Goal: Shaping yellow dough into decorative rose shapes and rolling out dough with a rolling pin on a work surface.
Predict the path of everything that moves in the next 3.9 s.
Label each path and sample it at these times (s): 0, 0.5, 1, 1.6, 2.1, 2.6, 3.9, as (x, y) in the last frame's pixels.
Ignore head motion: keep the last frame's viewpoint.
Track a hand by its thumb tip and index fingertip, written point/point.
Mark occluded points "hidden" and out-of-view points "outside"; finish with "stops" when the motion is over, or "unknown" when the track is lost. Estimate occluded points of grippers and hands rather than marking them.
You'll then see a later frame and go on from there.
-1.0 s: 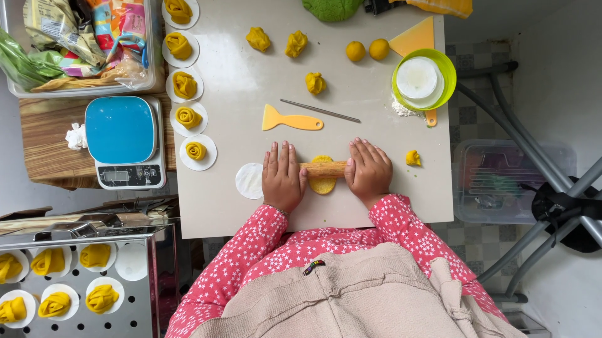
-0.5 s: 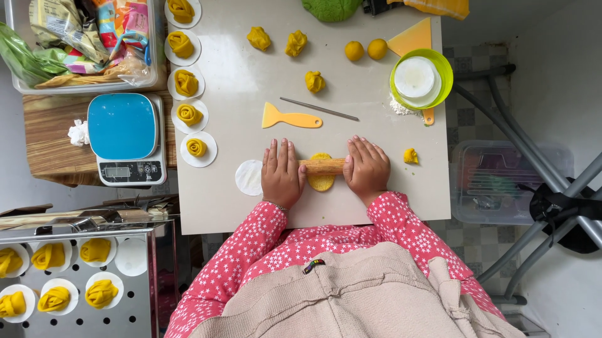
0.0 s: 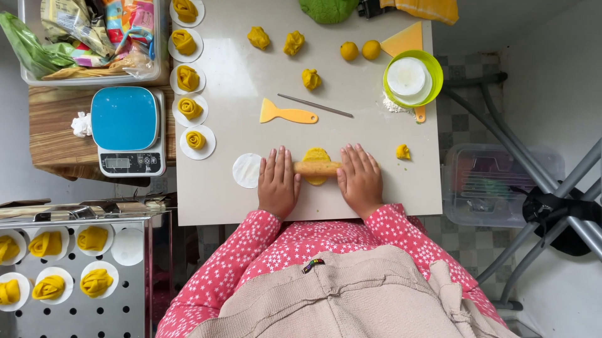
left hand: (298, 173)/(289, 152) (297, 162)/(290, 146) (303, 152)/(293, 133) (302, 154)/(292, 133) (302, 177)/(291, 154) (303, 179)/(290, 156) (301, 150)/(291, 133)
right hand: (339, 170)/(341, 151) (351, 147)/(352, 135) (343, 150)/(347, 133) (346, 151)/(348, 132) (343, 172)/(346, 150) (341, 175)/(345, 153) (341, 152)/(346, 131)

